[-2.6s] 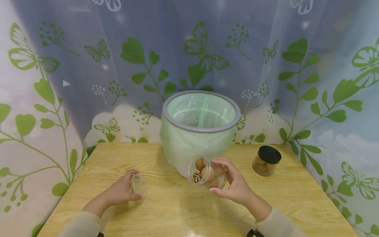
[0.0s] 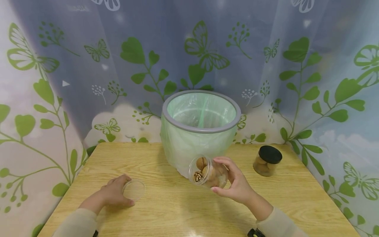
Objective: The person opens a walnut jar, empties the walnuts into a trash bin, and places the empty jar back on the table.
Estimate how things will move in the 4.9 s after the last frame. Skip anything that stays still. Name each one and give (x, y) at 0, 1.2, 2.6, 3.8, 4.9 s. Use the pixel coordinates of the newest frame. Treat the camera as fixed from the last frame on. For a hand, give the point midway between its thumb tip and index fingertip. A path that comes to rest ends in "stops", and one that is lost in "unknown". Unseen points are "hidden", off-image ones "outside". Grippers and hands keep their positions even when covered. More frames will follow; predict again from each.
left hand: (136, 188) (141, 165) (162, 136) (176, 111) unknown

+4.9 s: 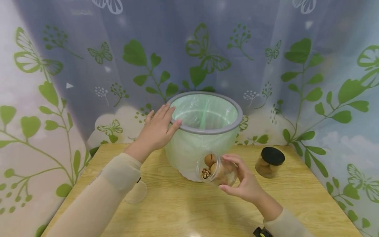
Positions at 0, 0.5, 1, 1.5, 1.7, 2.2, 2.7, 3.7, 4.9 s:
clear plastic jar: (217, 170) (225, 164) (235, 150) (247, 135) (251, 129) (255, 114) (251, 106) (245, 98) (241, 99)
bunch of walnuts: (216, 170) (223, 162) (232, 149) (244, 133) (248, 127) (252, 113) (248, 106) (243, 99) (239, 100)
right hand: (220, 169) (229, 162) (239, 151) (251, 138) (254, 131) (255, 117) (247, 108) (243, 100) (238, 101)

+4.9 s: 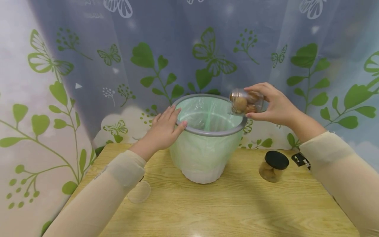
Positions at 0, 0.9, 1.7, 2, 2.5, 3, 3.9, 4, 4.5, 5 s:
bunch of walnuts: (245, 103) (245, 104) (244, 106) (244, 108) (244, 108) (246, 108) (246, 102) (245, 100) (228, 110) hidden

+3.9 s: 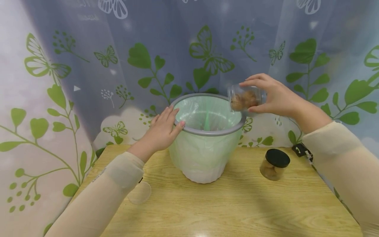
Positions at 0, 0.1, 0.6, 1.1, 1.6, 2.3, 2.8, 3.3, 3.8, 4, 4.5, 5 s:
clear plastic jar: (245, 97) (246, 95) (244, 102) (245, 97) (243, 105) (242, 105) (243, 105) (245, 105) (247, 104) (248, 104) (250, 105) (253, 106)
bunch of walnuts: (244, 100) (243, 98) (227, 109) hidden hidden hidden hidden hidden hidden hidden hidden hidden
right hand: (242, 99) (242, 99) (241, 104) (242, 99) (240, 107) (240, 108) (240, 108) (241, 107) (243, 107) (244, 107) (245, 108) (248, 108)

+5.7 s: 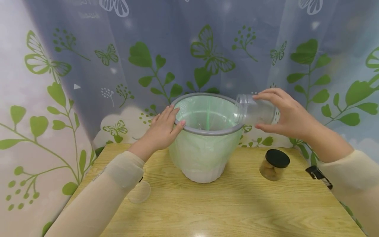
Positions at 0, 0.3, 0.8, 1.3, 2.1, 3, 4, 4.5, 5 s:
clear plastic jar: (256, 111) (257, 114) (258, 124) (256, 132) (247, 151) (235, 168) (221, 182) (214, 188) (209, 190)
right hand: (253, 114) (253, 118) (255, 126) (255, 133) (248, 150) (236, 164) (222, 177) (216, 181) (211, 184)

